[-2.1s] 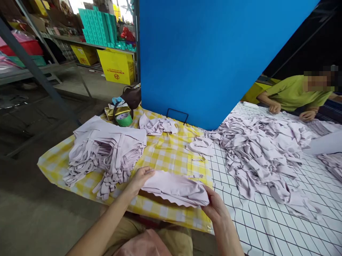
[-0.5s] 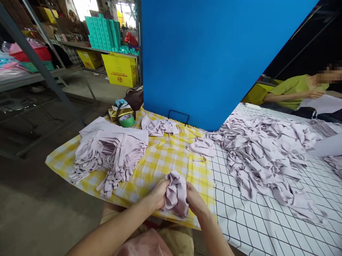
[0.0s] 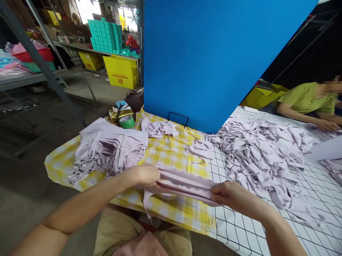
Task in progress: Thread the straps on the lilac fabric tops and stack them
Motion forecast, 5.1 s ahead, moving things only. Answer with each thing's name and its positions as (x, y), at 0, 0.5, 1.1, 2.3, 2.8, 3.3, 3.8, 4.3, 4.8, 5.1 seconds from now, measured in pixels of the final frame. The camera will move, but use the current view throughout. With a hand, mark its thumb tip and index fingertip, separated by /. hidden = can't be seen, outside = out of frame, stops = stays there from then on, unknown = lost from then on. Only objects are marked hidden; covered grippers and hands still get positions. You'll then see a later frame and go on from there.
lilac fabric top with straps: (184, 186) (184, 197) (197, 190) (170, 183) (187, 186) (208, 221) (179, 179) (175, 174) (179, 177) (175, 176)
left hand: (158, 188)/(154, 190) (188, 187)/(195, 180) (160, 182)/(158, 177) (158, 137)/(151, 145) (132, 142)/(132, 148) (143, 164)/(136, 169) (158, 155)/(156, 158) (164, 168)/(167, 156) (163, 187)/(168, 173) (189, 196)/(194, 181)
right hand: (210, 197)/(221, 210) (199, 175)/(199, 186) (237, 167)/(237, 177) (199, 189)/(198, 192) unknown

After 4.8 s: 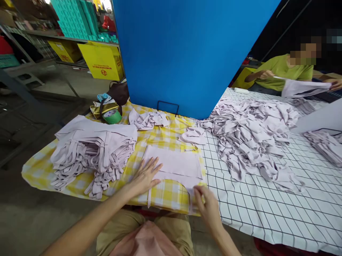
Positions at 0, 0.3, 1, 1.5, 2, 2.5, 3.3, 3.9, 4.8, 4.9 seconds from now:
left hand: (158, 179)/(162, 164) (183, 185)/(188, 169) (191, 197)/(194, 179) unknown
right hand: (194, 192)/(192, 191) (184, 220)/(183, 215) unknown

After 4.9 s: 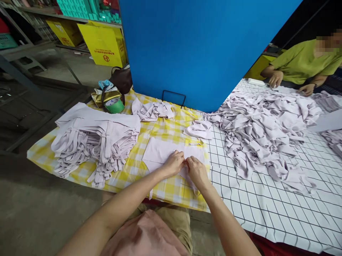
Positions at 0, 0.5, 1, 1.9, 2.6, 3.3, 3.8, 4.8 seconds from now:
left hand: (186, 163)/(184, 166) (182, 176)/(186, 169) (160, 165)/(167, 155) (155, 173)/(161, 161) (155, 173)/(161, 161) (162, 172)/(161, 177) (158, 173)/(156, 177) (162, 158)/(163, 160)
right hand: (189, 164)/(185, 167) (202, 193)/(200, 190) (177, 218)/(172, 213) (163, 244)/(152, 243) (185, 172)/(177, 179) (164, 173)/(161, 179) (160, 176)/(161, 171) (168, 161)/(167, 164)

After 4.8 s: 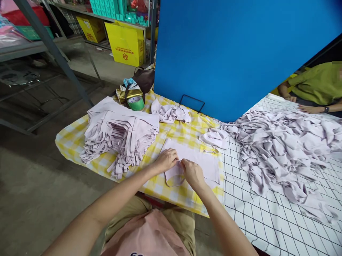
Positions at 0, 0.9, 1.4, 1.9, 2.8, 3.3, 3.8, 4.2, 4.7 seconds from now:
left hand: (177, 160)/(177, 162) (178, 159)/(177, 161) (178, 159)/(177, 161) (177, 159)/(177, 162) (172, 166)/(176, 165) (171, 160)/(176, 155) (172, 159)/(175, 148) (169, 146)/(166, 144) (148, 148)/(147, 142)
right hand: (183, 164)/(181, 167) (185, 161)/(181, 162) (185, 161)/(182, 162) (183, 161)/(181, 162) (175, 190)/(173, 197) (174, 213)/(171, 206) (204, 168)/(205, 159) (215, 163)/(216, 167) (230, 157)/(228, 148)

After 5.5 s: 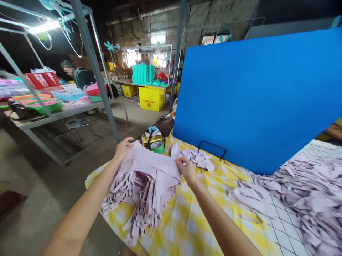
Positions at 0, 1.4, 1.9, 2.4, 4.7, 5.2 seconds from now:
lilac fabric top with straps: hidden (236, 228) outside (249, 236) hidden hidden
left hand: (133, 146)/(134, 140) (189, 222)/(201, 219) (215, 239)/(223, 238) (190, 204)/(205, 204) unknown
right hand: (179, 164)/(176, 164) outside outside outside (250, 210)/(250, 204) outside

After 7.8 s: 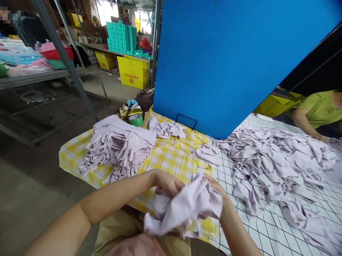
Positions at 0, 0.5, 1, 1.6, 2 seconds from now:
lilac fabric top with straps: (184, 206) (178, 192) (194, 191) (182, 194) (176, 189)
left hand: (181, 205)/(183, 206) (157, 170)/(149, 171) (158, 162)/(147, 162) (205, 181)/(195, 182) (172, 156)/(166, 160)
right hand: (200, 184)/(198, 187) (209, 200)/(216, 211) (236, 187)/(239, 198) (195, 169)/(196, 176) (204, 208)/(211, 216)

